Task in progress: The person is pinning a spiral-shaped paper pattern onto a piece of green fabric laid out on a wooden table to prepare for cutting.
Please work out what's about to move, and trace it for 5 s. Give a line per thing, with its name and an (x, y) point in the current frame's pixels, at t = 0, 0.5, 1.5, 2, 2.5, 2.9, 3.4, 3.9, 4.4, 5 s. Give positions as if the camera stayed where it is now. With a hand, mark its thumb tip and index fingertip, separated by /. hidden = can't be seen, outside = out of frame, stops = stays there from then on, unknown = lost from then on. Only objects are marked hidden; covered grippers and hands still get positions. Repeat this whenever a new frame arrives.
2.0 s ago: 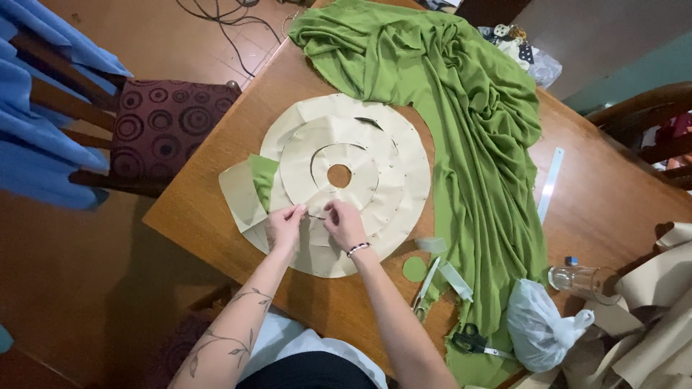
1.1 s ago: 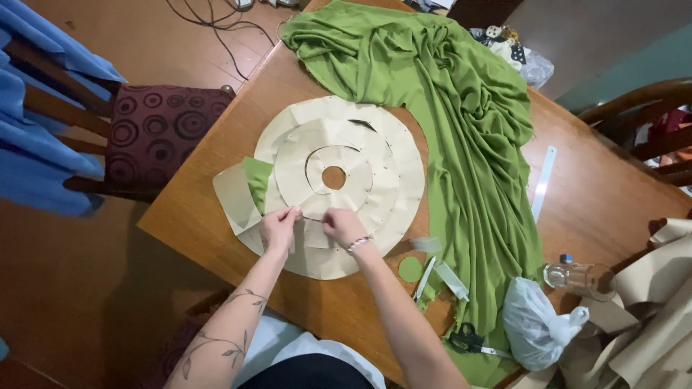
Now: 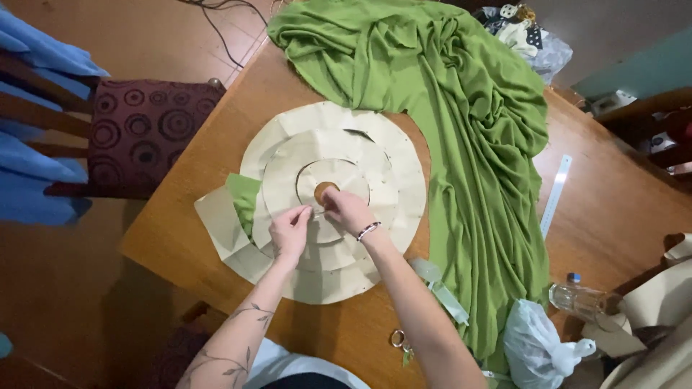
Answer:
left hand: (310, 207)/(309, 204) (306, 202)/(305, 201) (306, 203)/(302, 201) (309, 205)/(305, 203) (340, 231)/(341, 227) (346, 258)/(345, 255) (344, 269)/(346, 268) (376, 329)/(380, 319) (319, 324)/(327, 316) (311, 320)/(317, 312)
right hand: (326, 215)/(326, 201) (327, 212)/(326, 205) (338, 210)/(336, 205) (326, 215)/(325, 207) (345, 240)/(356, 219) (345, 270)/(354, 242) (347, 287)/(345, 282) (439, 286)/(440, 283) stops

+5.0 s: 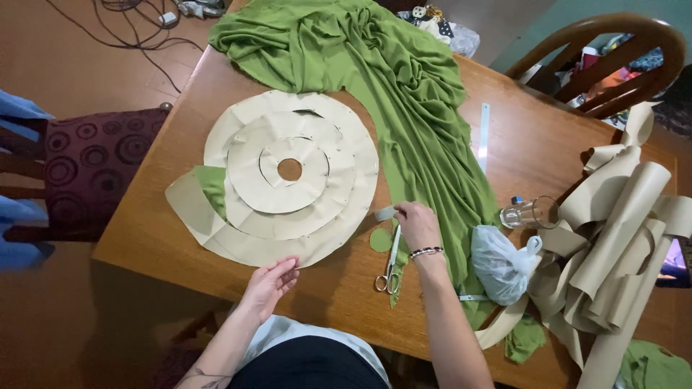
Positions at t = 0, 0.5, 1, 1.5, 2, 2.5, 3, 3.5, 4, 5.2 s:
beige spiral paper pattern pinned to green fabric: (285, 178) (285, 178) (285, 178) (284, 178) (284, 180) (273, 180) stops
left hand: (293, 263)/(298, 258) (288, 261)/(293, 257) (277, 259)/(281, 254) (282, 241)/(261, 213) (248, 234)/(252, 207) (199, 195)/(212, 165) (188, 221)/(207, 210) (177, 220)/(197, 214) (175, 215)/(193, 210) (204, 215)/(207, 212)
right hand: (395, 213)/(395, 210) (393, 213)/(395, 212) (393, 216)/(397, 213) (336, 180)/(332, 162) (336, 188)/(322, 164) (316, 225)/(309, 200) (223, 236)/(223, 224) (229, 240)/(231, 235) (196, 239)/(196, 238) (244, 238)/(245, 233)

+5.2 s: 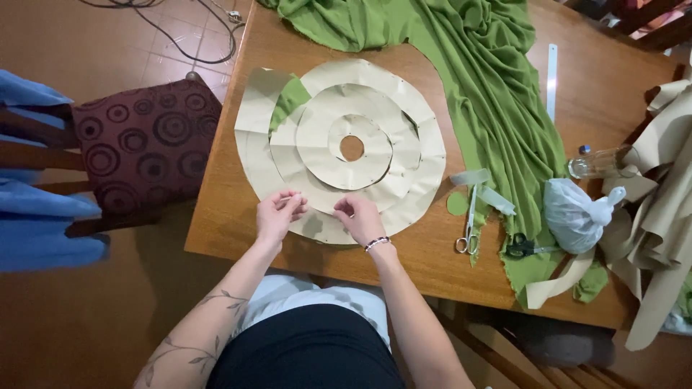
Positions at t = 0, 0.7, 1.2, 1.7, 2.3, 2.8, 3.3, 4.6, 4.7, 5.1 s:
left hand: (299, 196)/(299, 193) (276, 165)/(271, 164) (275, 166)/(270, 165) (307, 203)/(305, 205) (314, 224)/(313, 225) (347, 229)/(346, 226) (359, 232)/(357, 231) (361, 199)/(359, 198) (348, 192)/(347, 193) (334, 172)/(331, 172)
right hand: (335, 214)/(335, 210) (295, 123)/(285, 103) (296, 121)/(296, 113) (344, 209)/(339, 195) (329, 243)/(327, 234) (382, 216)/(380, 212) (383, 231)/(383, 222) (371, 204)/(365, 185) (365, 193)/(361, 172) (356, 187)/(352, 176)

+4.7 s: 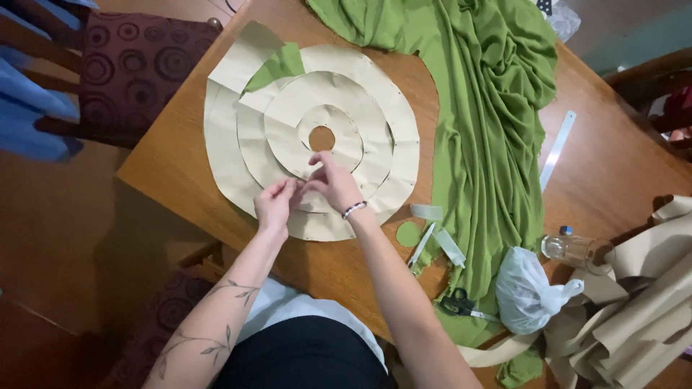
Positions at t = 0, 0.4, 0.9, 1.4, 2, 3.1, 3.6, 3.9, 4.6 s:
left hand: (291, 180)/(292, 180) (287, 156)/(286, 155) (300, 152)/(300, 153) (284, 143)/(284, 142) (282, 141)/(283, 141) (317, 116)/(317, 115) (315, 114)/(316, 113) (317, 112)/(317, 112) (326, 118)/(328, 118)
right hand: (308, 187)/(311, 165) (307, 180)/(306, 167) (303, 162)/(313, 148) (293, 178)/(295, 164) (297, 178)/(297, 161) (329, 131)/(330, 118) (326, 130)/(327, 116) (350, 120)/(351, 114) (341, 118)/(341, 107)

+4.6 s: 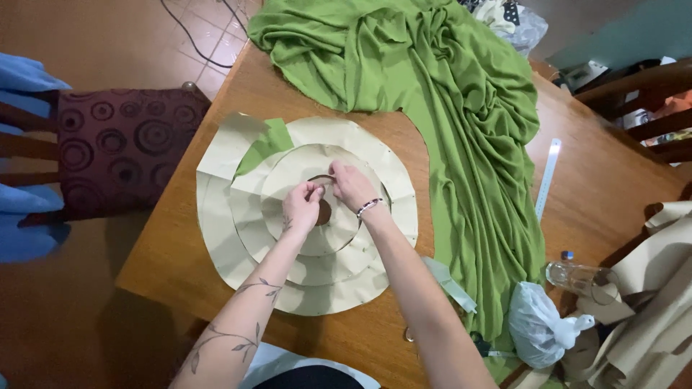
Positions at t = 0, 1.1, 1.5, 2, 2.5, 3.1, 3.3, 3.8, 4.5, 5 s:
left hand: (320, 190)/(321, 189) (317, 149)/(317, 147) (316, 149)/(317, 147) (325, 150)/(326, 148) (346, 131)/(346, 129) (346, 131)/(348, 129) (373, 142)/(377, 140) (376, 153)/(377, 152) (385, 148)/(383, 146) (356, 145)/(359, 145)
right hand: (335, 183)/(333, 173) (324, 148)/(327, 133) (324, 145)/(323, 136) (331, 154)/(343, 141) (355, 130)/(359, 117) (391, 139)/(392, 135) (386, 149)/(387, 147) (386, 154)/(390, 147) (386, 156)/(405, 146) (374, 171)/(384, 158)

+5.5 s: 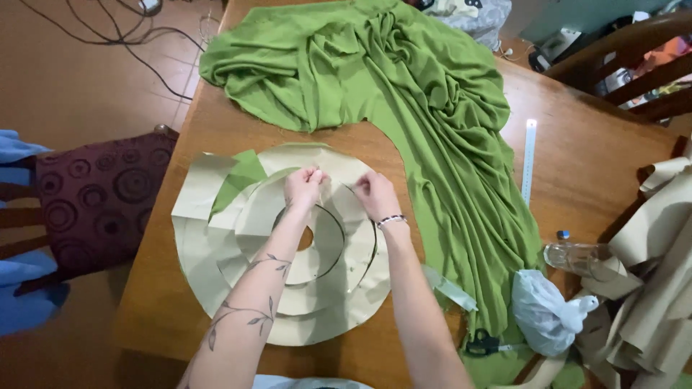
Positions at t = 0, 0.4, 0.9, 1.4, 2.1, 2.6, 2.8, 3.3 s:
left hand: (320, 173)/(322, 172) (317, 168)/(318, 167) (335, 181)/(335, 179) (310, 183)/(311, 180) (321, 192)/(322, 188) (339, 202)/(340, 198) (356, 221)/(358, 218) (380, 276)/(383, 278)
right hand: (358, 190)/(358, 185) (338, 184)/(337, 170) (339, 188)/(357, 176) (324, 200)/(331, 176) (347, 235)/(348, 231) (353, 247)/(360, 234) (369, 246)/(386, 241) (384, 290)/(402, 281)

